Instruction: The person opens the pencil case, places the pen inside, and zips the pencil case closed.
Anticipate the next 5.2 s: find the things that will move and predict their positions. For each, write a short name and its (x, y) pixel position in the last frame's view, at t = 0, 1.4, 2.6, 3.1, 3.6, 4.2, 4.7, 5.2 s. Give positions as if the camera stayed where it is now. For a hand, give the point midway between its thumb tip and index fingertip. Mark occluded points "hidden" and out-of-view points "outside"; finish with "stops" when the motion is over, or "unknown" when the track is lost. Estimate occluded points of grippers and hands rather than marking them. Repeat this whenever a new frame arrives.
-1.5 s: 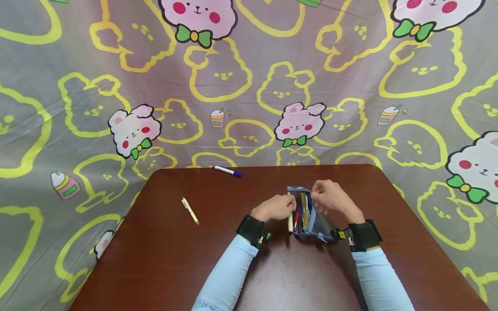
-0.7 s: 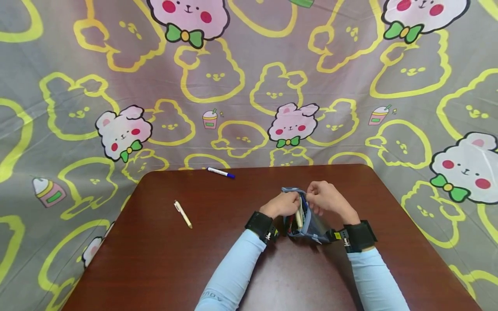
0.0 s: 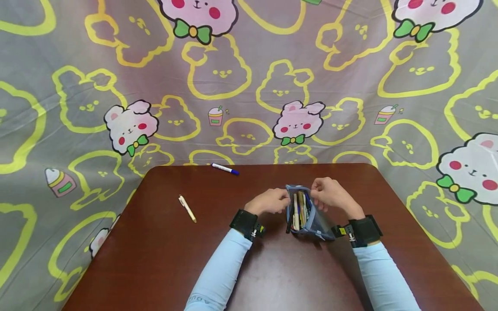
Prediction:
cream click pen: (188, 208) hidden (187, 208) (185, 209) (198, 206) (227, 205) (244, 203) (264, 205)
left hand: (289, 202) (209, 192) (191, 208) (189, 211) (202, 208) (230, 208) (247, 208) (267, 211)

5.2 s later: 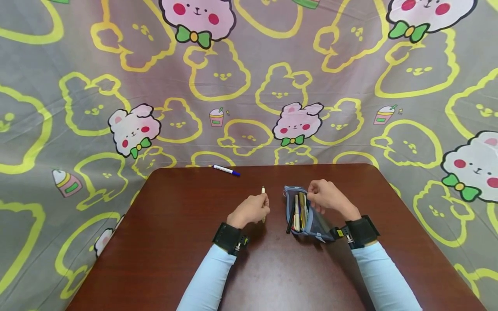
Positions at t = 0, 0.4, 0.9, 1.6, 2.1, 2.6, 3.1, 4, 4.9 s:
cream click pen: (264, 204) (277, 207) (289, 210) (301, 212) (302, 213) hidden hidden hidden hidden
left hand: (267, 210) (280, 213) (293, 215) (303, 208) (307, 204) (298, 198) (268, 183) (232, 174) (231, 165)

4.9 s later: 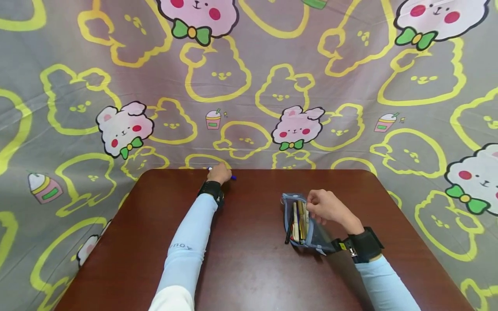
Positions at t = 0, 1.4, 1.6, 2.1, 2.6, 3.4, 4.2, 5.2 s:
white marker with blue cap: (222, 173) (226, 174) (228, 170) (234, 170) (250, 183) (283, 216) (301, 222) (300, 222)
left hand: (227, 168) (230, 173) (232, 170) (238, 170) (256, 185) (287, 216) (302, 215) (282, 199)

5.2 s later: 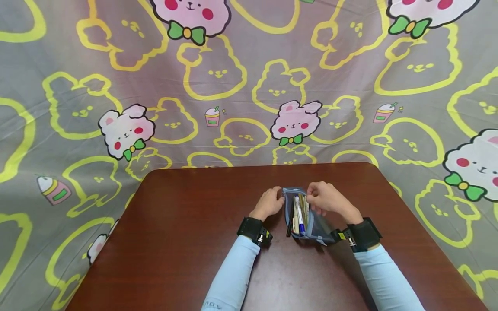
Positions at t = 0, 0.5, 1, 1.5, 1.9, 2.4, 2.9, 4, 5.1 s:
blue mesh pencil case: (305, 217) (307, 217) (311, 212) (305, 216) (303, 224) (303, 225) (302, 224) (299, 212) (288, 212)
left hand: (282, 193) (286, 197) (291, 190) (287, 188) (288, 187) (290, 190) (294, 208) (296, 232) (279, 240)
right hand: (308, 200) (301, 196) (292, 180) (283, 183) (284, 188) (282, 190) (285, 187) (289, 178) (273, 178)

